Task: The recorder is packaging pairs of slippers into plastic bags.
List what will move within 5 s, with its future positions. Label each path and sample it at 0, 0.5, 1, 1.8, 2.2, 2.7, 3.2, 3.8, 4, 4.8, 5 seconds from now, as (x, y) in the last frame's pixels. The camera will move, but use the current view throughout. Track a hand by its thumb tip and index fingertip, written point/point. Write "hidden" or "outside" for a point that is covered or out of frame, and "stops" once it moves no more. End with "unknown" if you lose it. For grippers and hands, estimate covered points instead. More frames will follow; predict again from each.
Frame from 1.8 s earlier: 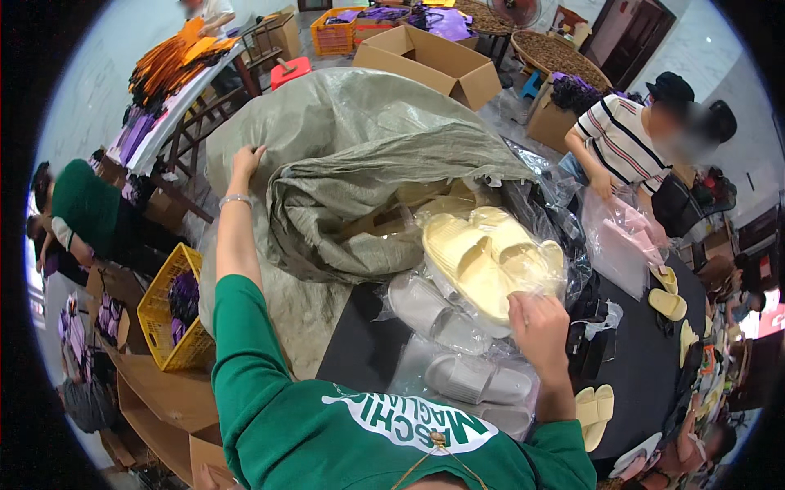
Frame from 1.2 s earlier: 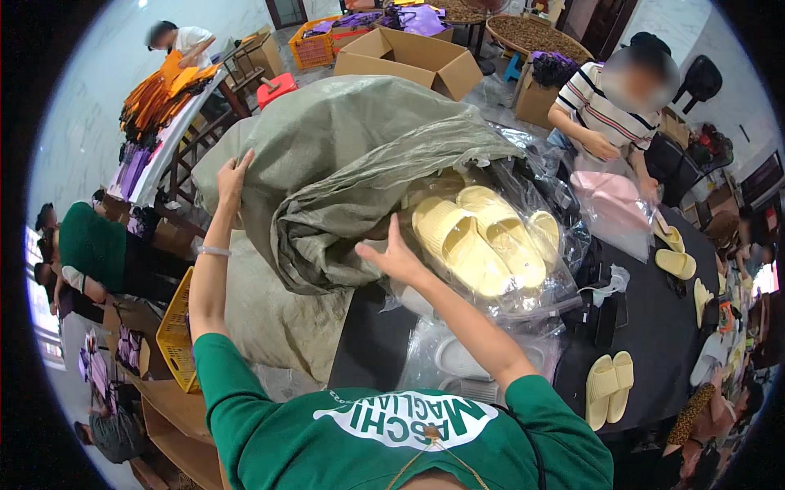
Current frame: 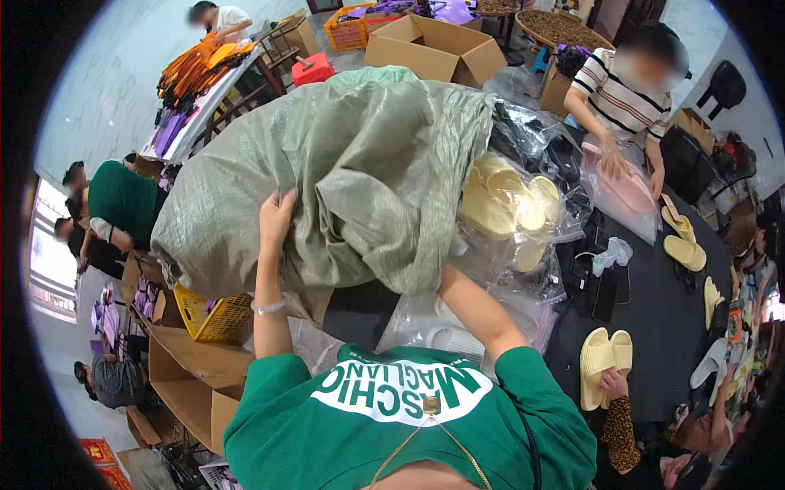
large olive woven sack: (321, 186) (305, 186) (271, 197) (299, 200) (296, 200) (300, 193) (292, 201) (306, 188) (296, 182) stops
bagged pair of yellow slippers: (500, 198) (500, 198) (500, 198) (588, 158) (568, 183) stops
pair of ribbed yellow slippers: hidden hidden (363, 127) (363, 127) (363, 127) (385, 122) (445, 120) (526, 160) (523, 168) stops
pair of pink slippers: hidden hidden (360, 170) (360, 170) (360, 170) (375, 164) (410, 153) (479, 194) (491, 201) stops
clear plastic bag: hidden hidden (363, 124) (363, 124) (363, 124) (386, 120) (445, 118) (527, 157) (523, 168) stops
clear plastic bag: hidden hidden (360, 170) (360, 170) (360, 170) (375, 164) (409, 148) (475, 193) (487, 201) stops
left hand: (292, 192)/(289, 191) (417, 165)/(415, 139) (211, 118)/(214, 119) (302, 121)/(314, 101) (302, 119)/(314, 98) (280, 121)/(298, 94) (265, 117)/(284, 93) (327, 112)/(323, 105) (423, 190)/(432, 159) (424, 282)/(439, 256) (434, 337)/(434, 311)
right hand: (390, 237)/(395, 220) (352, 238)/(353, 229) (376, 260)/(373, 250) (558, 197)/(572, 196) (483, 181)/(509, 154) (377, 162)/(377, 136) (482, 166)/(489, 146) (536, 210)/(532, 194) (530, 218)/(529, 192) (552, 359)/(554, 348) (536, 369)/(539, 357)

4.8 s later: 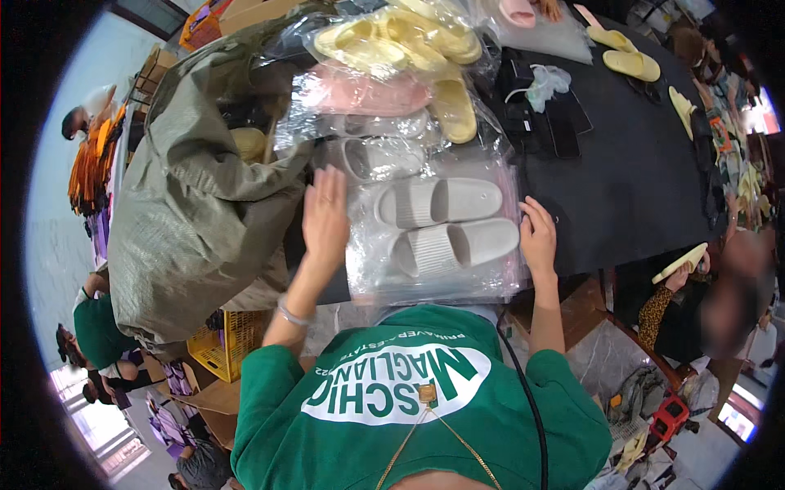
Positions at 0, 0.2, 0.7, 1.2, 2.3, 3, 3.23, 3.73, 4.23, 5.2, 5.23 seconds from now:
pale green frayed woven sack: (260, 292) (260, 292) (260, 292) (260, 292) (260, 292) (260, 292) (260, 292) (260, 292) (271, 280) (274, 261) (279, 255)
left hand: (340, 206)/(337, 173) (391, 255)/(376, 228) (385, 256)/(375, 235) (381, 299)/(382, 288) (406, 214)/(404, 204) (411, 283)/(399, 273) (413, 294)/(400, 282) (377, 296)/(367, 292) (294, 301)/(293, 298) (315, 287)/(315, 283) (313, 287)/(314, 284)
right hand: (526, 219)/(523, 206) (518, 237)/(514, 223) (519, 241)/(518, 228) (575, 299)/(579, 293) (497, 228)/(500, 228) (474, 270)/(477, 267) (470, 276)/(477, 264) (573, 276)/(574, 265) (462, 196)/(457, 189) stops

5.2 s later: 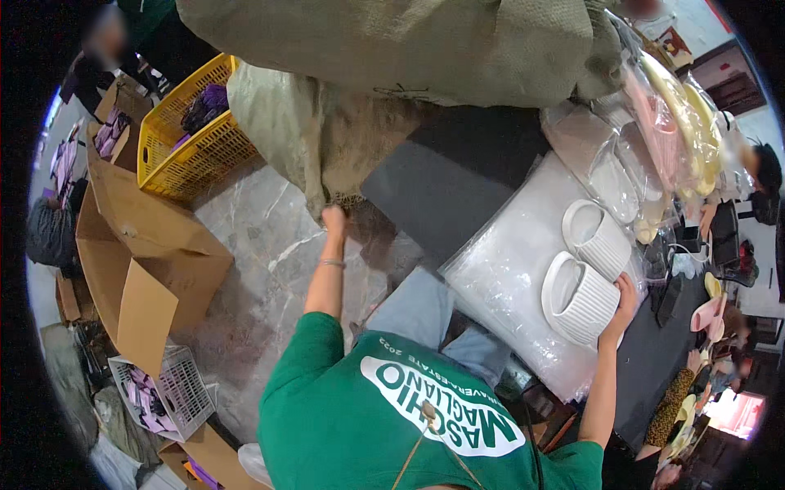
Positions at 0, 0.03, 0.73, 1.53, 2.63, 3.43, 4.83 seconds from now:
pair of light grey slippers: (589, 272) (589, 272) (589, 272) (589, 272) (589, 272) (595, 287) (686, 367)
pale green frayed woven sack: (319, 135) (330, 135) (275, 124) (295, 120) (310, 125) stops
left hand: (323, 204)/(327, 200) (323, 202)/(326, 200) (290, 84)/(291, 75) (313, 157)/(319, 145) (402, 150)/(357, 125) (471, 179)/(473, 153) (509, 222)/(526, 189)
right hand: (610, 283)/(611, 274) (612, 286)/(614, 276) (613, 285)/(614, 273) (614, 286)/(614, 276) (603, 277)/(606, 271) (606, 290)/(607, 273) (695, 375)/(698, 370)

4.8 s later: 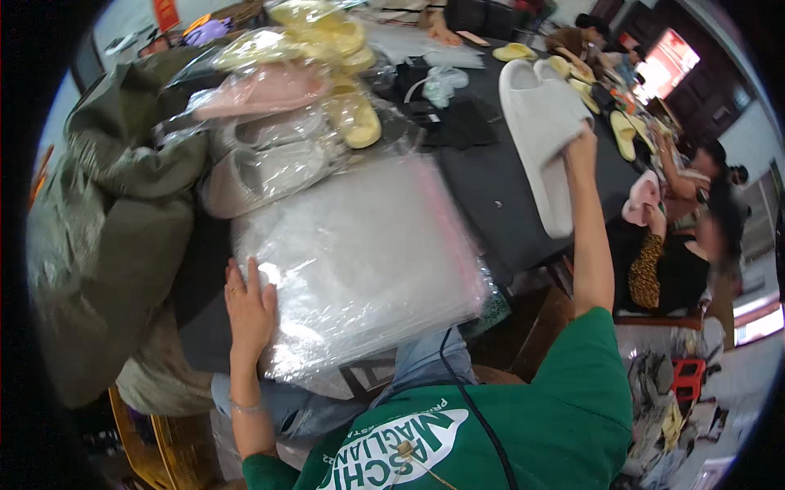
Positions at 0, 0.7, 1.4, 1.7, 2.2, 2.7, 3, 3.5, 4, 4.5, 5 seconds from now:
pair of ribbed yellow slippers: (282, 39) (282, 39) (278, 37) (291, 52) (344, 212) (346, 248) (345, 265) (339, 268) (418, 224) (393, 204) (381, 246)
pair of light grey slippers: (546, 135) (546, 174) stops
clear plastic bag: (282, 39) (282, 39) (285, 32) (306, 46) (354, 215) (356, 247) (354, 263) (352, 260) (351, 260) (343, 273) (351, 266)
left hand: (268, 290)/(250, 260) (292, 268)/(278, 241) unknown
right hand: (566, 123)/(564, 115) (379, 164)/(371, 151) (288, 43)/(300, 34) (359, 35)/(356, 35) (462, 209)/(462, 203) (449, 222)/(451, 229) (448, 192)/(438, 194) (347, 280)/(327, 252) (418, 226)/(408, 212) (444, 219)/(435, 200) (382, 245)/(378, 229)

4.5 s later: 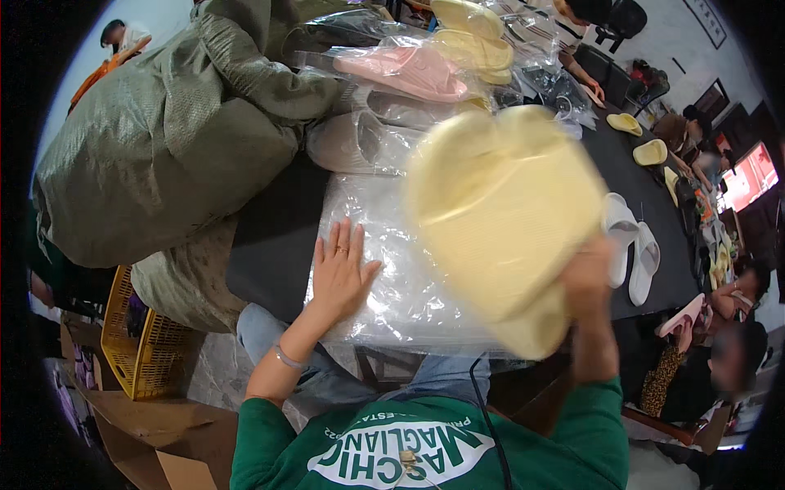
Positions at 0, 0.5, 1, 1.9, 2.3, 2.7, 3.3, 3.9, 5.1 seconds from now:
pair of ribbed yellow slippers: (509, 220) (468, 254) (466, 254) (644, 237) (628, 236) stops
small green woven sack of slippers: hidden hidden hidden (223, 414) (223, 414) (223, 414) (223, 414) (223, 414) (212, 392)
left hand: (380, 266)/(364, 231) (368, 253)/(348, 222) (356, 243)/(332, 214) (350, 241)/(337, 214) (360, 234)/(343, 208) (364, 234)/(342, 206) (236, 348)/(190, 346) (221, 375)/(215, 372) (242, 302)/(239, 300)
right hand: (552, 251)/(550, 232) (473, 254)/(475, 238) (473, 254)/(479, 236) (615, 199)/(626, 191) (380, 185)/(378, 161) (383, 164)/(372, 152) (417, 216)/(407, 200) (411, 217)/(403, 203) (411, 216)/(401, 203)

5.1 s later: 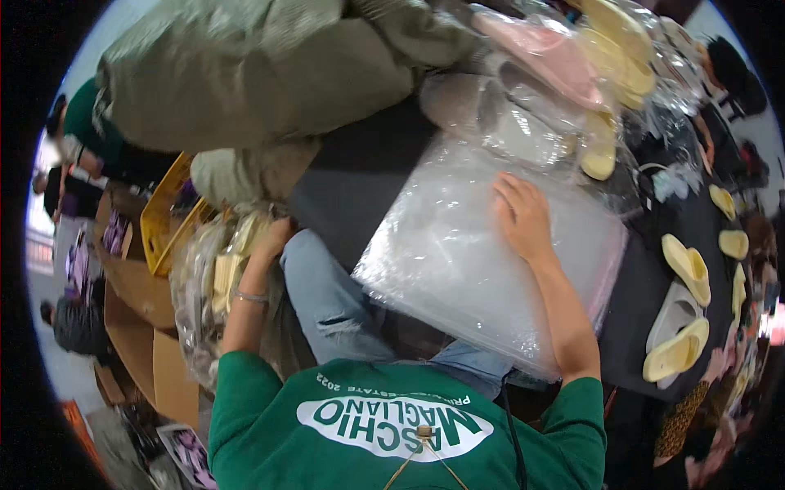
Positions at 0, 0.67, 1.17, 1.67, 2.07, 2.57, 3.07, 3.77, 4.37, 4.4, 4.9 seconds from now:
pair of pink slippers: (540, 58) (540, 58) (555, 58) (582, 183) (553, 230) (524, 248) (524, 261) (523, 254) (531, 253) (536, 252) (637, 327)
small green woven sack of slippers: (233, 300) (223, 286) stops
clear plastic bag: (536, 55) (536, 55) (550, 53) (601, 197) (566, 235) (532, 246) (516, 254) (523, 254) (533, 254) (533, 254) (511, 245)
left hand: (298, 222)/(295, 219) (474, 244)/(482, 205) (480, 241)/(487, 205) (459, 182)/(478, 183) (438, 165)/(426, 146) (433, 191)/(427, 177) (435, 212)/(429, 219) (467, 178)/(466, 167) (450, 195)/(429, 203) (446, 192)/(426, 203) (412, 191)/(397, 217)
right hand: (502, 202)/(498, 185) (535, 174)/(530, 153) (557, 72)/(551, 53) (686, 195)/(684, 165) (648, 206)/(634, 181) (683, 255)/(674, 241) (613, 262)/(610, 251) (538, 270)/(530, 235) (534, 263)/(524, 234) (539, 266)/(530, 237) (646, 326)/(658, 312)

